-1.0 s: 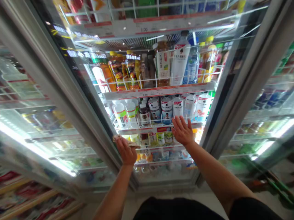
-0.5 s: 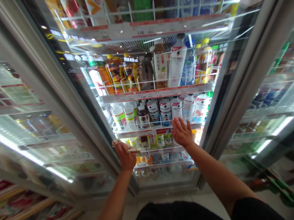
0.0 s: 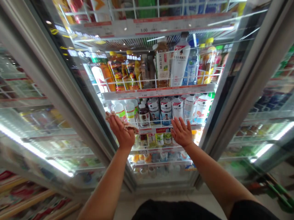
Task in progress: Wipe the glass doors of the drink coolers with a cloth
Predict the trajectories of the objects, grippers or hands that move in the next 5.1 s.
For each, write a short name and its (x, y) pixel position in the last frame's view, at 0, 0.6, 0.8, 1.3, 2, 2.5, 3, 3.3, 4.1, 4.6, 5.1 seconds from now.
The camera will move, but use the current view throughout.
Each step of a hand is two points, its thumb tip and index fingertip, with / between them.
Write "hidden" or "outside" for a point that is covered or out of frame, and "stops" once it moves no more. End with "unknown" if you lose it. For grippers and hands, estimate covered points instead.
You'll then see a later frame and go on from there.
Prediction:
crumpled beige patterned cloth: (122, 123) (131, 98) (145, 110) (158, 106) (122, 81) (114, 101) (117, 115) (141, 104) (152, 83) (208, 44) (225, 51)
left hand: (129, 125)/(116, 113) (138, 109)/(130, 92) (150, 117)/(145, 103) (160, 117)/(164, 103) (129, 90)/(122, 71) (118, 103)/(109, 87) (124, 118)/(113, 105) (144, 112)/(135, 92) (131, 121)/(122, 109) stops
right hand: (171, 129)/(170, 120) (171, 129)/(171, 120) (171, 129)/(171, 120) (172, 129)/(171, 121) (173, 130)/(172, 121) (172, 130)/(173, 121) (174, 131)/(173, 122) (157, 122)/(154, 111) (156, 95)/(150, 83) (199, 69)/(214, 36) (216, 64)/(244, 30)

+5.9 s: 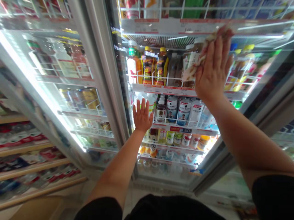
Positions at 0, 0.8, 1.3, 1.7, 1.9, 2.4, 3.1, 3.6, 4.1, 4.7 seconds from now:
crumpled beige patterned cloth: (204, 55) (159, 69) (161, 97) (186, 105) (209, 94) (235, 104) (221, 129) (212, 129) (198, 129) (170, 124)
right hand: (201, 65)/(212, 41) (159, 87)/(153, 66) (167, 105)/(158, 91) (188, 112)/(184, 100) (204, 108)/(206, 94) (224, 117)/(236, 104) (213, 137)/(221, 128) (208, 137)/(213, 128) (194, 137)/(198, 128) (171, 133)/(167, 125)

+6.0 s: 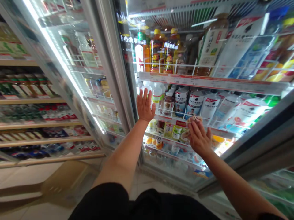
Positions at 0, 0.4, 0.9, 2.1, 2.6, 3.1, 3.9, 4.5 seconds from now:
crumpled beige patterned cloth: (193, 124) (174, 116) (161, 112) (131, 106) (127, 84) (88, 85) (67, 65) (54, 53)
left hand: (154, 104)/(150, 92) (154, 105)/(150, 92) (151, 108)/(151, 96) (101, 119)/(95, 110) (82, 91)/(72, 82) (68, 87)/(57, 77) (67, 85)/(61, 75) (67, 85)/(60, 75)
right hand: (191, 132)/(191, 123) (174, 126)/(172, 116) (162, 121)/(158, 111) (134, 114)/(125, 106) (125, 99)/(118, 89) (93, 88)/(81, 80) (75, 74)/(60, 60) (64, 66)/(50, 50)

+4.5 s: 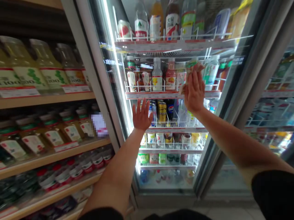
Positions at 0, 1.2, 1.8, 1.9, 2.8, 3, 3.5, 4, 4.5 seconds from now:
crumpled beige patterned cloth: (193, 76) (170, 69) (192, 72) (180, 94) (179, 105) (178, 110) (169, 88) (157, 92) (160, 94)
left hand: (153, 113)/(149, 101) (152, 113)/(148, 101) (153, 113)/(149, 101) (153, 113)/(149, 101) (183, 131)/(185, 117) (184, 128)/(187, 117) (175, 104)/(175, 91) (164, 109)/(161, 96) (167, 111)/(163, 97)
right hand: (186, 89)/(190, 73) (172, 80)/(165, 68) (187, 87)/(186, 72) (183, 101)/(176, 91) (177, 120)/(183, 106) (207, 110)/(214, 96) (207, 117)/(211, 106) stops

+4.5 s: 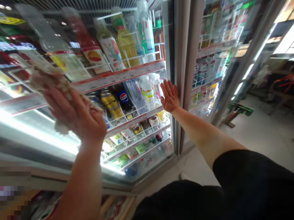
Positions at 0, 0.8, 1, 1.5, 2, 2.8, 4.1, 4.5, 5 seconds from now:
crumpled beige patterned cloth: (60, 92) (107, 92) (106, 93) (129, 99) (131, 102) (115, 102) (112, 107) (104, 106) (117, 109)
left hand: (98, 112)/(75, 94) (127, 110)/(123, 94) (128, 108)/(120, 92) (139, 111)/(140, 96) (136, 114)/(140, 101) (129, 115)/(123, 100) (126, 119)/(121, 105) (123, 121)/(117, 107) (130, 121)/(125, 108)

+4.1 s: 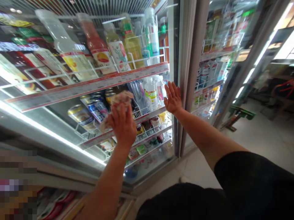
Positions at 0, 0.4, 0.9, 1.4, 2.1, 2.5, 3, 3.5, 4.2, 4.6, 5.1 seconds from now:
crumpled beige patterned cloth: (118, 105) (111, 104) (123, 108) (133, 111) (86, 94) (105, 97) (93, 96) (105, 97) (120, 101) (131, 99) (126, 72)
left hand: (130, 118)/(127, 103) (128, 119)/(123, 105) (134, 120)/(130, 107) (138, 121)/(140, 108) (115, 111)/(104, 96) (124, 113)/(120, 99) (120, 112)/(112, 97) (128, 113)/(122, 99) (131, 116)/(131, 102) (137, 112)/(144, 100) (136, 89)/(140, 73)

